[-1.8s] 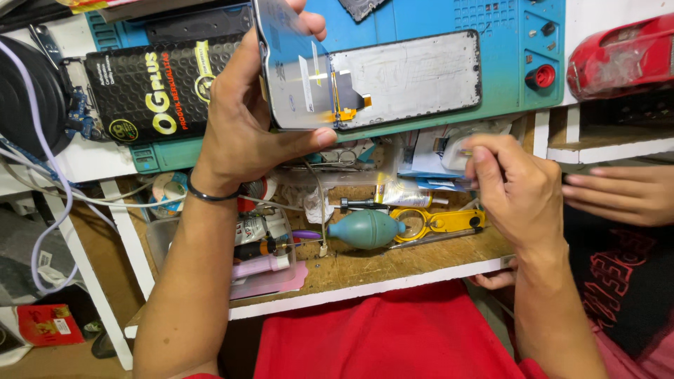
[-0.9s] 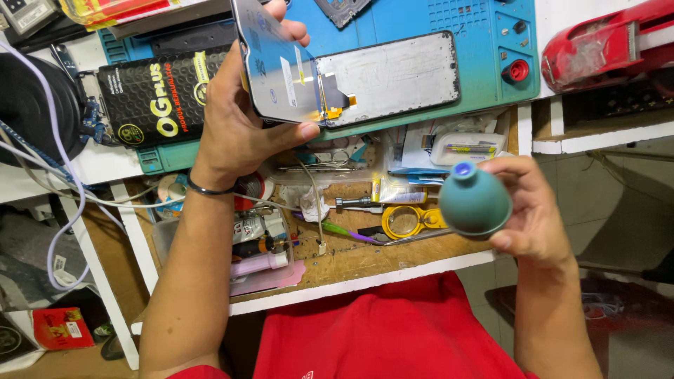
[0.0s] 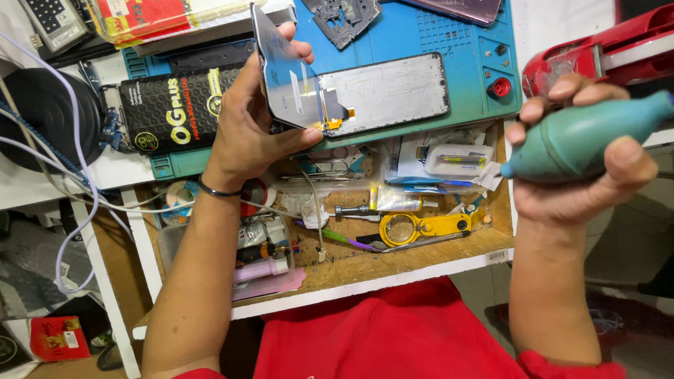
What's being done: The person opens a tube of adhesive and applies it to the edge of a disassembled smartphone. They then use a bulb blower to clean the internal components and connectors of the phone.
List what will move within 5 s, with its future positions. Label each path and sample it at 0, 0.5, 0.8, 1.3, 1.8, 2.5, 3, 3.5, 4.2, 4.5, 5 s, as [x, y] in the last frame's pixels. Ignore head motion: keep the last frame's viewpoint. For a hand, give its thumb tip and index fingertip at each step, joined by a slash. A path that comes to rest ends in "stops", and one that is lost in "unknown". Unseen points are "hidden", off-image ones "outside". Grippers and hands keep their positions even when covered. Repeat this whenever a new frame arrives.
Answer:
teal bulb blower: [584, 139] [509, 37] [497, 44] [397, 29] [386, 29] [411, 44] [512, 42] [485, 40] [387, 220] [375, 242] [391, 245]
phone screen panel: [288, 74] [289, 79] [288, 77] [290, 77] [290, 75] [291, 73] [291, 73] [289, 75] [300, 96] [307, 101] [299, 90]
left hand: [320, 134]/[288, 33] [319, 137]/[289, 38] [319, 135]/[288, 36] [320, 137]/[289, 37] [319, 137]/[290, 40] [319, 136]/[291, 38] [320, 137]/[293, 42] [320, 136]/[291, 39] [321, 129]/[295, 79] [328, 129]/[306, 82] [324, 132]/[292, 62]
right hand: [613, 140]/[584, 99] [524, 19]/[523, 4] [503, 12]/[504, 23] outside/[414, 25] outside [433, 14]/[418, 6] [527, 22]/[513, 5] [490, 13]/[491, 12] [364, 237]/[375, 214] [357, 256]/[372, 236] [382, 177]/[373, 148]

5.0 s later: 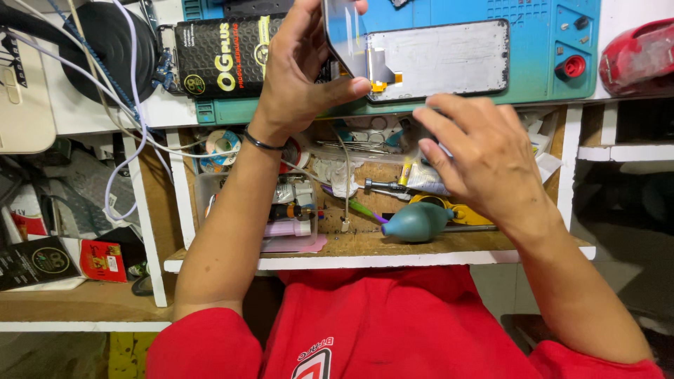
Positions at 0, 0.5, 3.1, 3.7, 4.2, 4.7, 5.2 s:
phone screen panel: [348, 36] [349, 41] hidden [380, 40] [476, 37] [461, 56] [459, 57]
right hand: [420, 146]/[415, 113] [391, 125]/[375, 97] [447, 187]/[453, 178] [452, 197]/[456, 192] [459, 201]/[465, 188] [458, 199]/[465, 187] [454, 203]/[469, 196]

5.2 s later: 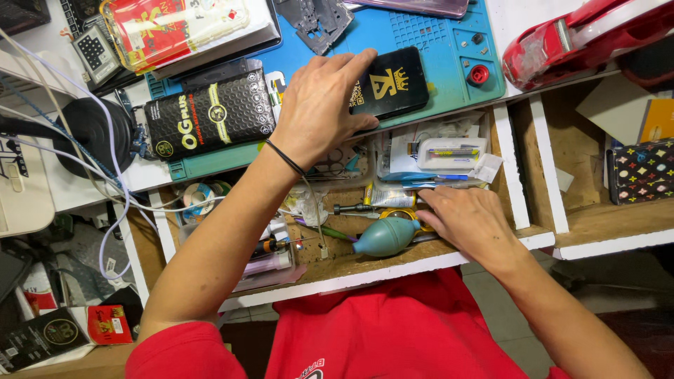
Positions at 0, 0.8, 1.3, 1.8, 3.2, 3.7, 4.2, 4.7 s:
phone screen panel: [381, 85] [360, 90] stops
yellow and silver adhesive tube: [392, 196] [407, 205] [387, 161] [357, 182] [385, 188] [388, 170] [388, 157] [383, 109]
small white tube cap: hidden hidden [402, 127] hidden hidden hidden [374, 192] [349, 126]
left hand: [373, 127]/[370, 56] [405, 185]/[407, 130] [391, 177]/[374, 112] [336, 186]/[342, 157] [373, 198]/[335, 182] [227, 102]/[229, 145] [380, 194]/[386, 187] [355, 135]/[359, 118]
right hand: [419, 212]/[433, 202] [443, 207]/[457, 210] [389, 196]/[385, 112] [347, 201]/[328, 190] [369, 222]/[355, 178] [369, 207]/[362, 160] [412, 183]/[375, 126] [406, 142]/[389, 99]

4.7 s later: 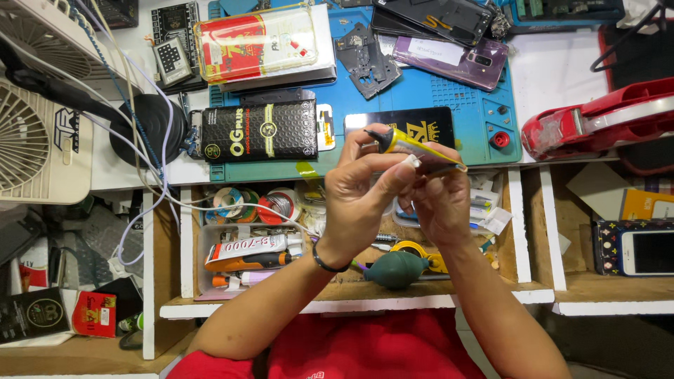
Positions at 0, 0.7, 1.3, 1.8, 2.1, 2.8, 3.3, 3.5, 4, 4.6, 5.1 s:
yellow and silver adhesive tube: [421, 154] [469, 141] [480, 154] [480, 153] [482, 155] [491, 151] [484, 156] [473, 167] [458, 180] [453, 185] [447, 189]
small white tube cap: [412, 162] [342, 168] [256, 165] stops
crumpled white tissue: [330, 231] [330, 231] [330, 231] [330, 231] [330, 231] [334, 225] [285, 210] [309, 201] [398, 189] [395, 186] [377, 217]
left hand: [409, 170]/[412, 157] [336, 178]/[342, 164] [257, 170]/[255, 161] [253, 175]/[251, 160] [255, 177]/[247, 156] [334, 226]/[316, 222] [293, 186]/[290, 200] [319, 190]/[315, 184] [388, 195]/[402, 176] [382, 190]/[392, 187] [375, 207]/[375, 213]
right hand: [441, 185]/[428, 146] [493, 155]/[461, 147] [501, 151]/[475, 137] [501, 155]/[475, 133] [501, 156]/[473, 131] [516, 151]/[479, 128] [501, 154]/[465, 137] [481, 162]/[448, 150] [450, 183]/[423, 166] [442, 187]/[417, 171] [424, 199]/[417, 180]

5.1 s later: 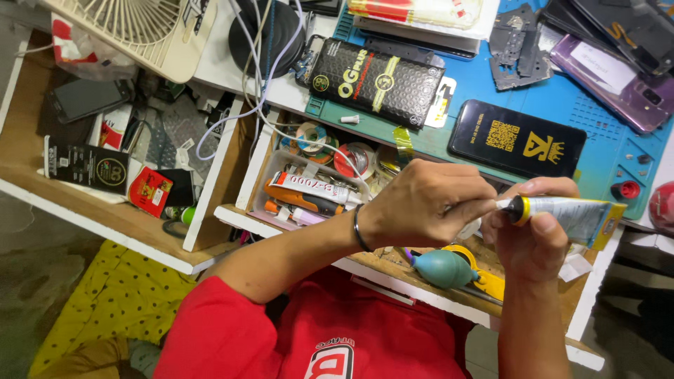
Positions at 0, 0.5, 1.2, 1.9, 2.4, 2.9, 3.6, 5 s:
phone screen panel: [517, 142] [517, 142] [517, 142] [517, 142] [535, 144] [526, 144] stops
yellow and silver adhesive tube: [569, 217] [571, 221] [622, 206] [622, 204] [668, 227] [666, 214] [668, 211] outside
crumpled white tissue: [484, 214] [502, 206] [427, 201] [425, 214] stops
left hand: [495, 203]/[486, 210] [479, 193]/[486, 198] [453, 182]/[457, 179] [437, 181]/[472, 181] [503, 169]/[575, 127] [492, 168]/[572, 109] [492, 163]/[565, 108] [492, 163]/[542, 117]
right hand: [539, 216]/[532, 193] [557, 218]/[543, 197] [626, 201]/[604, 178] [656, 207]/[613, 177] outside/[653, 194] outside/[653, 182] outside/[655, 181] outside/[659, 174]

